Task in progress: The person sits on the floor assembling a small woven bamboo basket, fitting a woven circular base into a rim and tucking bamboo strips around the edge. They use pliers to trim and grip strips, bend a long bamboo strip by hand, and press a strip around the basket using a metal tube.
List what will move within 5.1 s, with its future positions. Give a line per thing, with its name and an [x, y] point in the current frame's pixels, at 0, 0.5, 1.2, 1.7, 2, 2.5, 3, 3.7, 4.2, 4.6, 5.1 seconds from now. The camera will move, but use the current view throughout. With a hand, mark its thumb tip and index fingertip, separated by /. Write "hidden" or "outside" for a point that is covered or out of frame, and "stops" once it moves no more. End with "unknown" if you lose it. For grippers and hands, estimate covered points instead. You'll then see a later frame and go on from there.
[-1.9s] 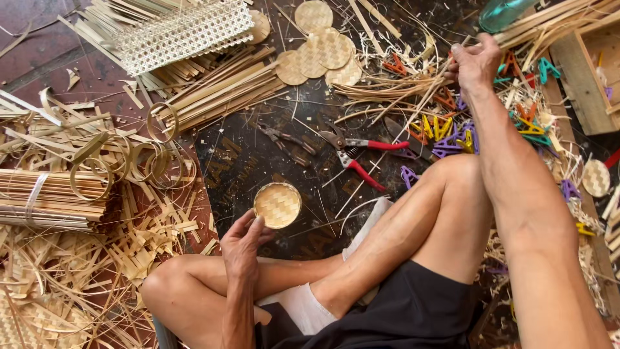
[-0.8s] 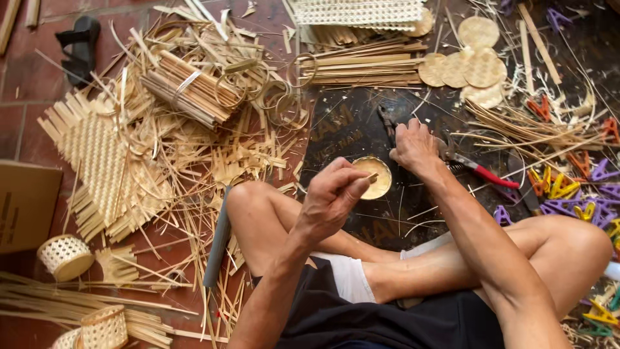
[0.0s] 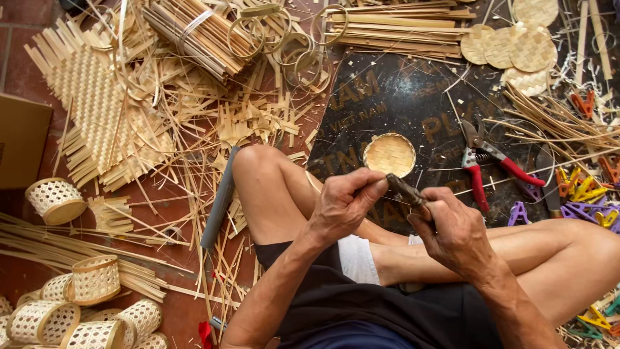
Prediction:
dark-handled pliers: [411, 197] [386, 228] [404, 213] [474, 197] [451, 202] [448, 203] [423, 212] [420, 212] [426, 207] [421, 210] [411, 214]
long thin bamboo strip: [316, 186] [312, 195] [324, 184] [404, 182] [379, 172] [344, 176] [341, 183] [340, 181] [340, 180] [342, 180] [341, 173]
left hand: [384, 186]/[386, 180] [360, 218]/[358, 217] [381, 206]/[381, 199] [336, 191]/[339, 185] [282, 143]/[296, 138] [411, 187]/[416, 179] [405, 203]/[402, 201] [397, 202]/[398, 198] [397, 195]/[401, 190] [404, 195]/[402, 193] [393, 199]/[392, 200]
right hand: [411, 213]/[425, 208] [394, 249]/[398, 257] [410, 232]/[420, 225] [476, 214]/[462, 215] [443, 221]/[436, 218] [447, 222]/[461, 207] [432, 233]/[440, 231] [426, 234]/[436, 229] [428, 227]/[426, 220] [425, 230]/[432, 226] [419, 235]/[428, 237]

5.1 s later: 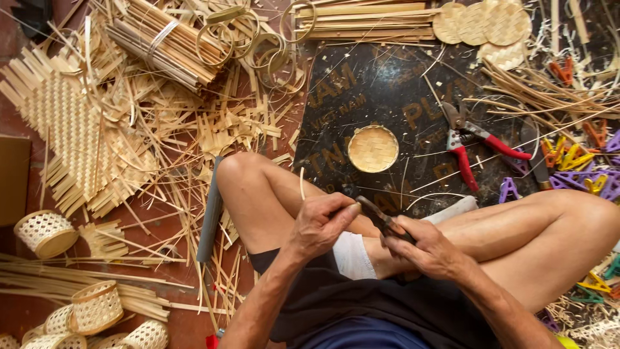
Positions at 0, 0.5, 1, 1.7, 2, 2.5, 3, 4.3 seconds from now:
dark-handled pliers: [383, 220] [402, 87] [410, 85] stops
long thin bamboo strip: [302, 189] [297, 176] [379, 159] [377, 166] [380, 165] [380, 165] [376, 162] [369, 156]
left hand: [357, 211]/[357, 210] [205, 186]/[224, 175] [261, 151]/[273, 151] [366, 182]/[370, 175] [366, 168]/[369, 163] [366, 164]/[367, 167] [365, 159]/[368, 157] [360, 161]/[360, 155]
right hand: [391, 241]/[401, 243] [397, 99]/[416, 93] [483, 148]/[460, 143] [396, 186]/[397, 174] [393, 175]/[391, 166] [396, 173]/[392, 163] [392, 167]/[387, 157] [379, 157]/[385, 153]

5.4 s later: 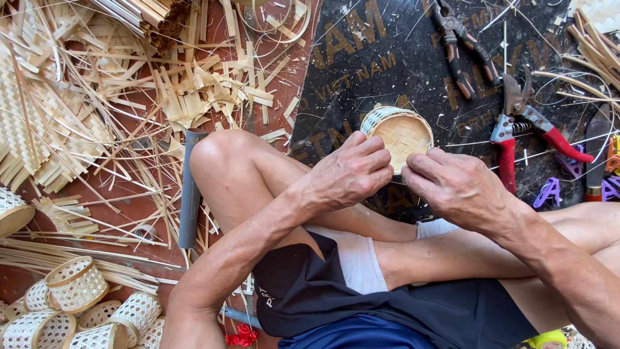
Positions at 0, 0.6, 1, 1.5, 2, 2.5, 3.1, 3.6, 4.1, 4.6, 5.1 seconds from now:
small woven bamboo basket: [397, 139] [394, 145] [395, 144] [394, 143] [393, 144] [392, 143] [389, 148] [388, 144] [388, 144] [387, 145] [385, 150]
left hand: [382, 184]/[380, 176] [376, 188]/[386, 171] [369, 183]/[380, 169] [378, 182]/[379, 173] [389, 176]/[373, 177] [385, 173]/[374, 177] [376, 182]/[384, 175] [374, 186]/[384, 175] [380, 181]/[390, 175] [381, 186]/[393, 177] [392, 119]/[386, 113]
right hand: [423, 187]/[409, 171] [407, 176]/[402, 161] [424, 168]/[419, 154] [412, 167]/[418, 158] [401, 171]/[421, 166] [398, 173]/[415, 165] [418, 168]/[412, 155] [409, 165]/[415, 160] [407, 165]/[413, 159] [405, 165]/[411, 162] [405, 161]/[407, 155]

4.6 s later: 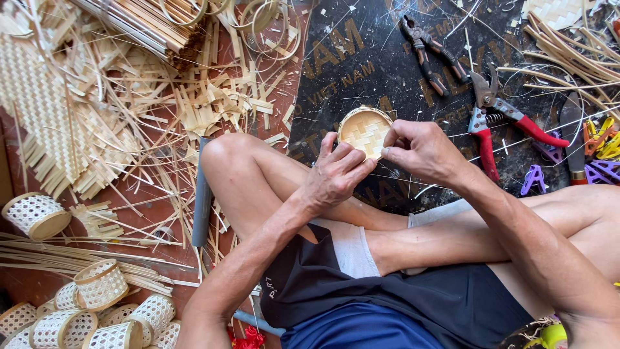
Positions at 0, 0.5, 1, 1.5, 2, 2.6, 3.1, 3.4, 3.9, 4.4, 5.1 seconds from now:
left hand: [365, 172]/[374, 162] [369, 111]/[363, 106] [371, 118]/[365, 112] [363, 160]/[361, 158] [368, 160]/[359, 161] [355, 164]/[358, 156] [356, 161]/[353, 157] [358, 160]/[353, 157] [357, 162]/[351, 158] [359, 161]/[350, 162] [360, 164]/[349, 166]
right hand: [386, 154]/[392, 151] [385, 149]/[387, 145] [382, 155]/[389, 144] [383, 154]/[390, 146] [377, 155]/[393, 150] [378, 158]/[393, 152] [372, 161]/[388, 157] [372, 159]/[387, 158] [373, 159]/[389, 158] [389, 155]/[388, 145] [381, 153]/[394, 149]

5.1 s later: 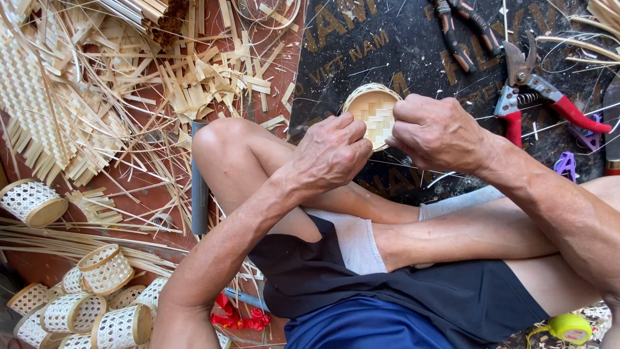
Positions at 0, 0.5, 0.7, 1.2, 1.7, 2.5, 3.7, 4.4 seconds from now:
small woven bamboo basket: [372, 116] [372, 117] [374, 116] [372, 115] [374, 115] [374, 116] [377, 101] [369, 127]
left hand: [368, 152]/[356, 154] [372, 152]/[363, 156] [373, 150]/[363, 155] [374, 144]/[365, 149] [371, 142]/[367, 143] [359, 141]/[359, 135] [373, 129]/[370, 128] [349, 109]/[346, 94]
right hand: [392, 140]/[408, 136] [393, 145]/[410, 141] [388, 141]/[405, 138] [401, 132]/[402, 124] [403, 134]/[406, 123] [399, 131]/[407, 122] [408, 118]/[403, 103] [390, 104]/[385, 94]

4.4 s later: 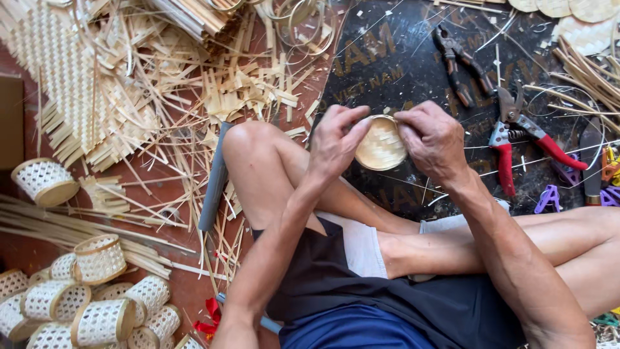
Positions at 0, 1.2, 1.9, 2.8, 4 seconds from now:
small woven bamboo basket: [381, 142] [395, 152] [401, 151] [402, 207] [401, 180]
left hand: [365, 126]/[363, 114] [383, 132]/[388, 121] [386, 132]/[388, 123] [390, 225]/[389, 214] [378, 186]/[377, 164]
right hand: [401, 125]/[398, 116] [412, 132]/[416, 127] [422, 130]/[424, 122] [413, 224]/[422, 211] [420, 195]/[427, 180]

